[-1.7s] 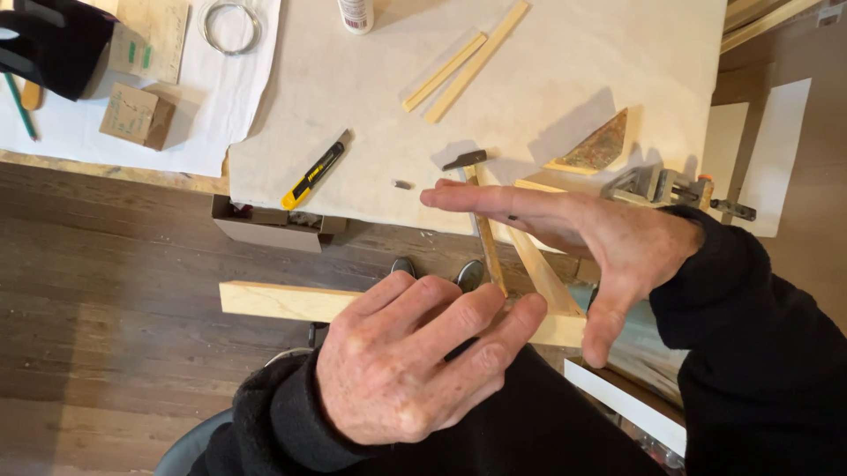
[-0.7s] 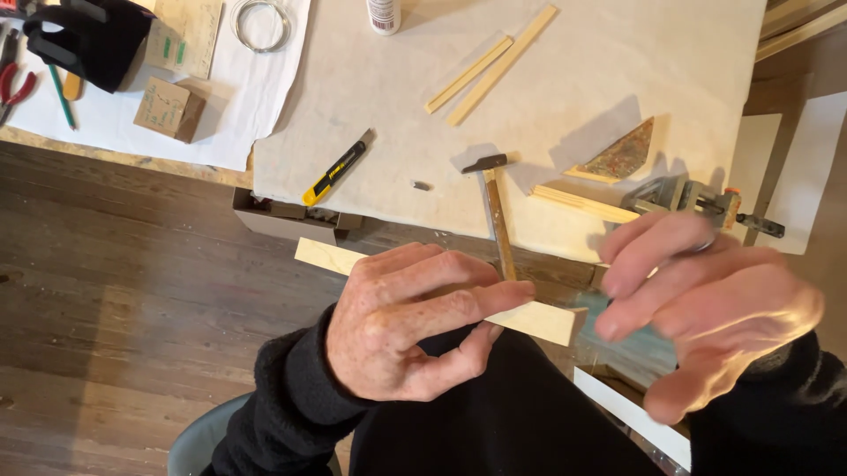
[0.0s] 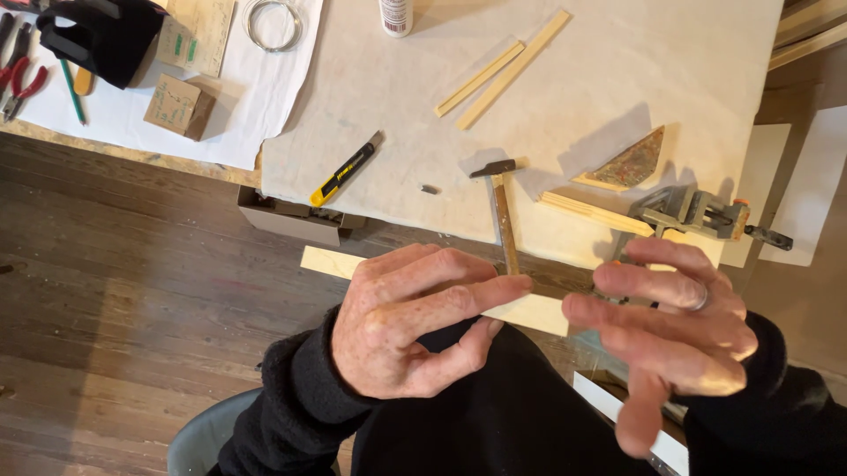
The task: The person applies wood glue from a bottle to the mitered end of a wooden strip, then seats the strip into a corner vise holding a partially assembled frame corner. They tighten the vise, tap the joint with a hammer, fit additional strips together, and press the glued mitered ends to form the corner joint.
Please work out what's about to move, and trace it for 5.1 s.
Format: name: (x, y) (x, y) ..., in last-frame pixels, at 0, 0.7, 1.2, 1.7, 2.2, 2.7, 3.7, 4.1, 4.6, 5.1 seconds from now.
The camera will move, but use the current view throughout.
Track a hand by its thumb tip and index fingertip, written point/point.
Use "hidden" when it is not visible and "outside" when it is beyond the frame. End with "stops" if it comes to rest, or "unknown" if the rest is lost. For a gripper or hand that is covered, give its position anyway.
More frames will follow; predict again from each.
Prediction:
L-shaped wooden frame corner: (532, 311) (496, 309) (448, 294) (384, 181) (381, 142) (403, 142) (432, 109) stops
yellow and black utility knife: (345, 171) (345, 171) (345, 171) (345, 171) (345, 171) (345, 171) (457, 230) (664, 315) (695, 273) (668, 278)
left hand: (491, 322)/(521, 288) (463, 323)/(476, 284) (422, 315)/(421, 277) (368, 264)/(351, 253) (381, 217)/(365, 206) (388, 215)/(376, 204) (463, 237)/(459, 217) (651, 323)/(634, 311) (629, 248)/(651, 228) (635, 246)/(654, 229)
right hand: (620, 458)/(624, 337) (541, 313)/(544, 212) (542, 239)/(555, 194) (615, 264)/(614, 269) (568, 321)/(574, 309) (548, 310)/(548, 304) (603, 346)/(601, 361) (671, 292)/(679, 275) (679, 254)/(685, 248) (657, 259)/(661, 249)

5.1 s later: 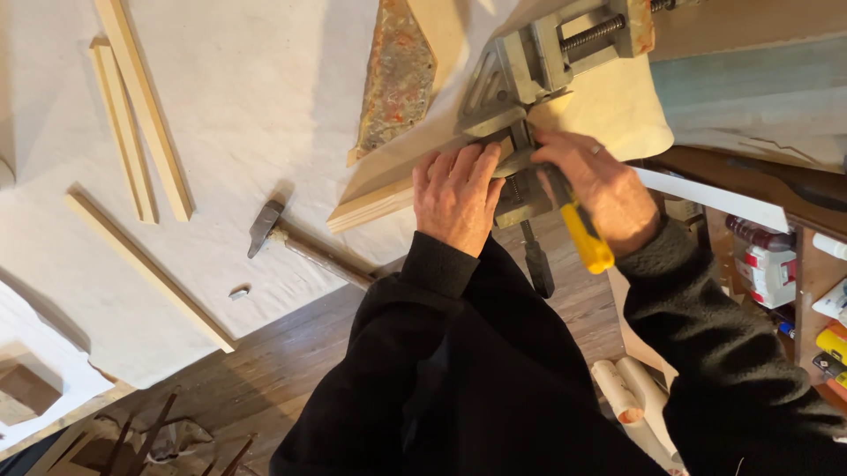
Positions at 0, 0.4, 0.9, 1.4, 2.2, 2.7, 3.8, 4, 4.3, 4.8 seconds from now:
yellow and black utility knife: (569, 209) (572, 191) (583, 205) (591, 202) (610, 202) (643, 227) (220, 313) stops
short wooden strip: (124, 131) (124, 131) (124, 131) (124, 131) (124, 131) (124, 131) (124, 131) (124, 131) (152, 123) (325, 195)
long wooden strip: (146, 102) (146, 102) (146, 102) (146, 102) (146, 102) (146, 102) (146, 102) (146, 102) (146, 102) (137, 48)
left hand: (502, 176)/(499, 145) (501, 183)/(500, 149) (503, 184)/(502, 149) (502, 186)/(501, 152) (504, 180)/(494, 145) (503, 354)/(489, 344) (147, 411)/(167, 394) (205, 182)/(153, 162) (198, 185)/(179, 171) (243, 136)/(189, 116)
right hand: (549, 162)/(542, 146) (552, 160)/(544, 143) (559, 175)/(548, 153) (553, 167)/(547, 153) (576, 183)/(564, 159) (565, 315)/(539, 299) (242, 386)/(244, 380) (296, 378)/(324, 375) (322, 327)/(310, 312) (347, 190)/(350, 166)

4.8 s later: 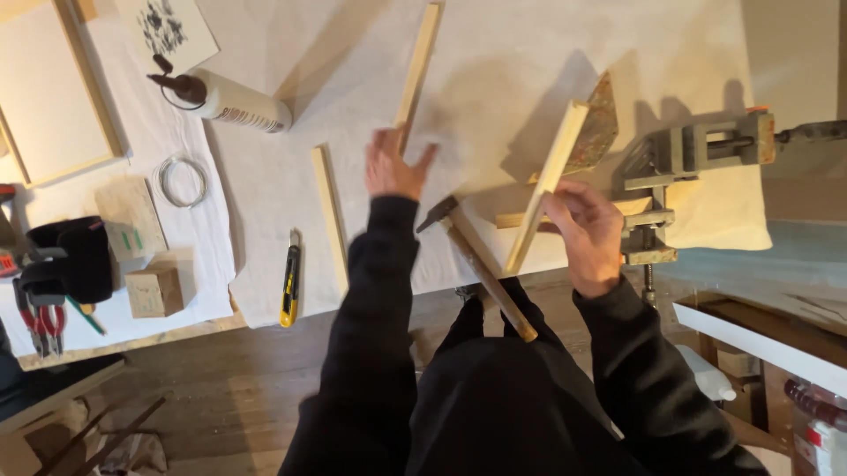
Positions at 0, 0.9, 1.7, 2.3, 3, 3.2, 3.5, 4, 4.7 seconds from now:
short wooden strip: (547, 185) (517, 296) outside outside outside outside outside outside outside
long wooden strip: (417, 79) (396, 219) outside outside outside outside outside outside outside
left hand: (436, 153)/(409, 129) (279, 201)/(304, 204) outside outside outside outside outside outside outside
right hand: (542, 194)/(547, 181) (509, 294)/(514, 281) (431, 471)/(434, 449) outside/(443, 451) outside/(510, 445) outside/(492, 467) outside outside outside/(306, 456)

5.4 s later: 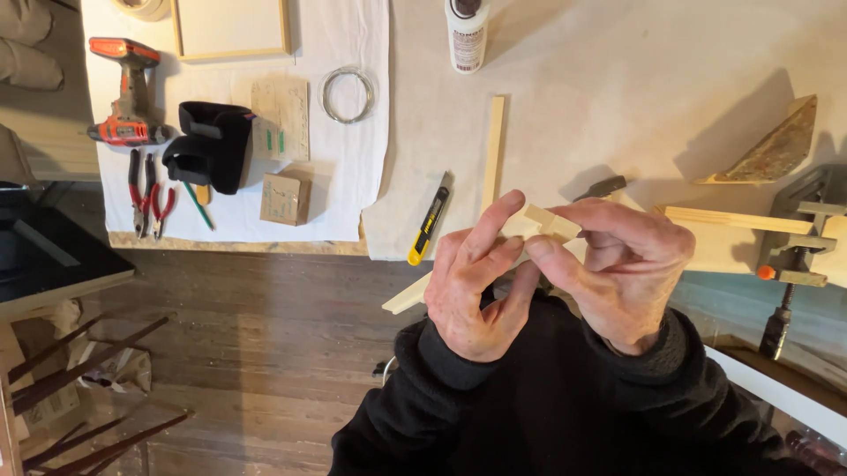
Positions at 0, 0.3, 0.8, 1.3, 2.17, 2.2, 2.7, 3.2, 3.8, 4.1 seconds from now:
short wooden strip: (543, 225) (534, 223) (508, 220) (499, 223) (358, 327) (352, 324) (417, 257) (467, 275) (533, 326) (529, 321)
long wooden strip: (463, 268) (456, 263) (452, 263) (451, 269) (343, 371) (337, 371) (376, 326) (421, 334) (485, 368) (478, 363)
white glue bottle with brown nozzle: (466, 32) (466, 32) (466, 32) (466, 32) (482, 69) (485, 79) (597, 107) outside outside outside
left hand: (537, 251)/(515, 249) (528, 248)/(505, 248) (521, 246)/(497, 239) (521, 250)/(495, 234) (394, 323)/(365, 314) (391, 320)/(362, 311) (443, 281)/(418, 269) (499, 302)/(476, 281) (582, 356)/(560, 335) (573, 350)/(558, 328)
right hand: (543, 249)/(553, 220) (530, 247)/(531, 223) (514, 234)/(548, 195) (504, 228)/(540, 199) (522, 43)/(473, 42) (527, 46)/(481, 44) (728, 105)/(702, 76) outside/(818, 117) outside outside

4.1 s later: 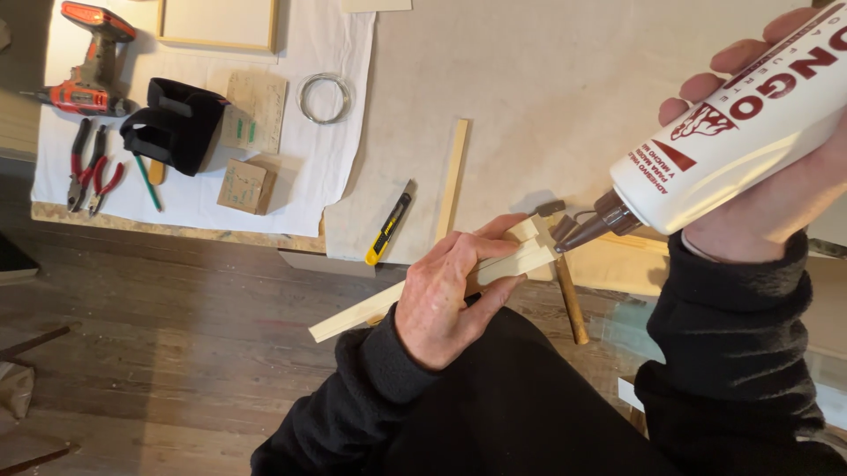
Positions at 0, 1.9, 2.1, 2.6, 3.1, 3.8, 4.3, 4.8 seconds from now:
short wooden strip: (483, 255) (442, 266) (400, 279) (374, 267) (525, 285) (718, 396) (758, 422) (755, 428)
long wooden strip: (435, 292) (396, 307) (356, 327) (345, 314) (480, 307) (673, 411) (703, 437) (702, 440)
white glue bottle with brown nozzle: (735, 132) (596, 15) (517, 34) (498, 24) (495, 57) stops
left hand: (517, 285)/(507, 257) (475, 291)/(456, 268) (433, 302)/(409, 280) (410, 289)/(385, 265) (540, 329)/(532, 294) (727, 448)/(745, 416) outside/(775, 442) outside/(775, 446)
right hand: outside/(787, 38) outside (515, 45)/(504, 31) (475, 56)/(476, 52) (627, 290)/(593, 262) (792, 394)/(769, 388) (823, 437)/(811, 447) (814, 420)/(813, 436)

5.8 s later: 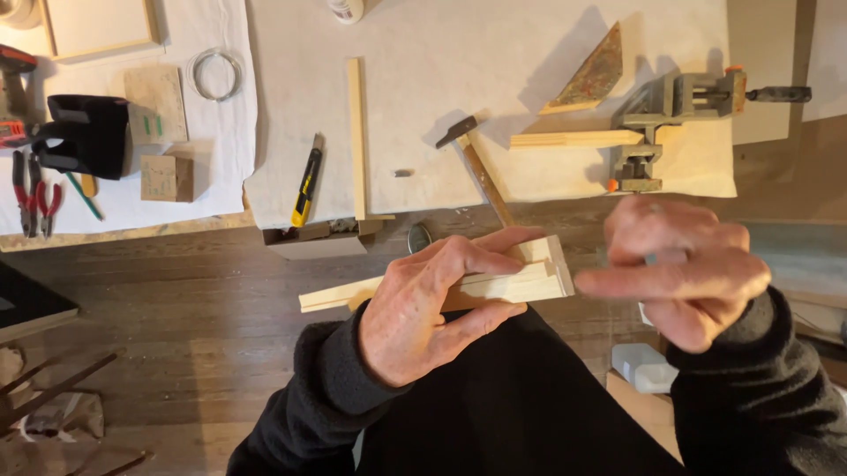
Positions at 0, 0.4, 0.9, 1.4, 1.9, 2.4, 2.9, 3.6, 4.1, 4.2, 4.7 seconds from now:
short wooden strip: (496, 262) (490, 238) (490, 237) (499, 253) (499, 250) (493, 247) (494, 242) (518, 256) (531, 278) (531, 275) (538, 278)
long wooden strip: (437, 291) (426, 286) (423, 285) (451, 292) (451, 290) (443, 287) (432, 280) (478, 293) (487, 308) (484, 307) (495, 309)
left hand: (520, 316)/(503, 270) (506, 279)/(499, 254) (511, 274)/(500, 252) (529, 311)/(506, 270) (531, 309)/(510, 268) (518, 298)/(504, 265) (518, 277)/(510, 249) (546, 321)/(526, 273) (554, 344)/(538, 294) stops
right hand: (634, 283)/(599, 290) (591, 283)/(565, 241) (558, 267)/(535, 247) (623, 277)/(549, 233) (633, 266)/(571, 231) (684, 327)/(580, 274) (590, 337)/(527, 271) (690, 282)/(577, 235) (739, 304)/(580, 258) (753, 330)/(598, 286) (716, 313)/(585, 273)

